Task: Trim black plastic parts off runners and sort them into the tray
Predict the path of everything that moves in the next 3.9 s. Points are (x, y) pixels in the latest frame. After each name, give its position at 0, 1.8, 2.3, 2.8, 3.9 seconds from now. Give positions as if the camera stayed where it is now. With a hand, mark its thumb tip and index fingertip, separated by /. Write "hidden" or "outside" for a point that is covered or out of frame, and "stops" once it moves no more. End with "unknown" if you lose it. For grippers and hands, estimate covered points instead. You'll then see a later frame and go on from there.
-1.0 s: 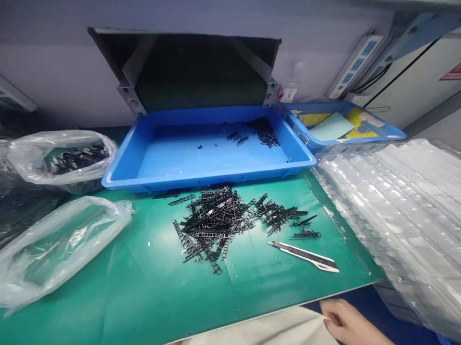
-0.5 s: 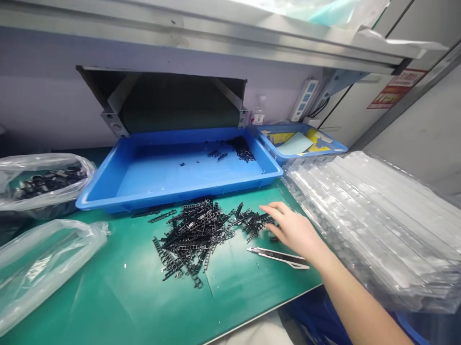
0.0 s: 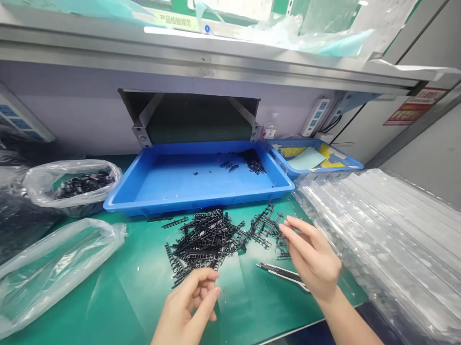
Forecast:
black plastic runner: (264, 227) (239, 186) hidden hidden hidden
black plastic runner: (229, 166) (229, 166) (229, 164) (216, 185) (224, 283)
bunch of black plastic parts: hidden (166, 288) hidden hidden (160, 302)
right hand: (293, 236)/(283, 227) (225, 187)/(221, 195) (220, 162)/(222, 159) (200, 185)/(207, 194) (205, 277)/(206, 297)

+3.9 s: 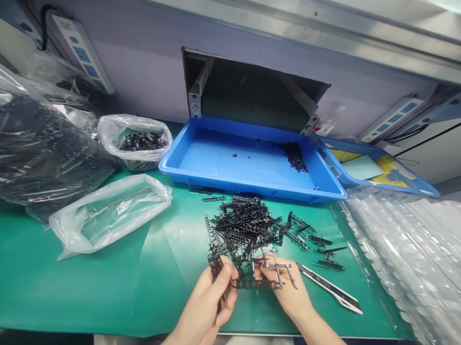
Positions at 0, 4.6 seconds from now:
black plastic runner: (295, 231) (261, 297)
bunch of black plastic parts: (217, 271) (268, 308)
left hand: (230, 259)/(231, 268) (275, 289)/(264, 291)
right hand: (261, 263)/(257, 281) (275, 293)/(259, 287)

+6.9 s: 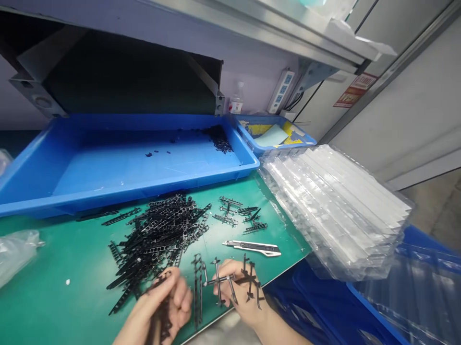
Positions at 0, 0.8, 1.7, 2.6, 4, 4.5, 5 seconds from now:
black plastic runner: (228, 211) (228, 211) (224, 258) hidden hidden hidden hidden
black plastic runner: (254, 221) (254, 221) (254, 221) (254, 221) (254, 221) (254, 221) (240, 217)
bunch of black plastic parts: (161, 307) (175, 278) (205, 280) (172, 286) (133, 257) hidden hidden
bunch of stripped black runners: (249, 280) (266, 282) (255, 283) (247, 275) hidden hidden hidden
left hand: (180, 272)/(174, 284) (198, 262)/(197, 266) (231, 267)/(222, 276) (191, 268)/(190, 274) (148, 250)/(142, 249) (166, 244)/(147, 235) (162, 253)/(151, 238)
right hand: (223, 285)/(216, 285) (239, 290)/(235, 288) (234, 262)/(219, 256) (231, 275)/(226, 291) unknown

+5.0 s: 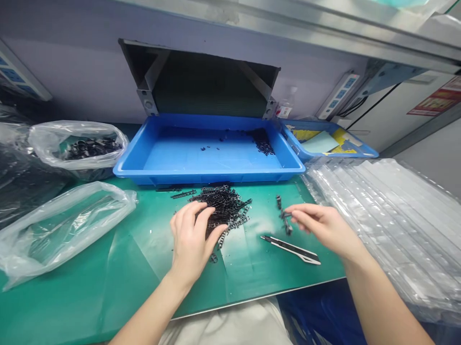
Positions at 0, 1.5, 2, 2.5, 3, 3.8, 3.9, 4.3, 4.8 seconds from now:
white and black utility knife: (292, 249) (292, 249) (292, 249) (292, 249) (281, 240) (243, 254) (244, 252) (246, 266) (231, 273)
black plastic runner: (284, 215) (250, 270) hidden hidden hidden hidden hidden hidden hidden
left hand: (223, 226)/(215, 213) (214, 281)/(209, 286) unknown
right hand: (289, 214)/(283, 217) (253, 287)/(249, 289) unknown

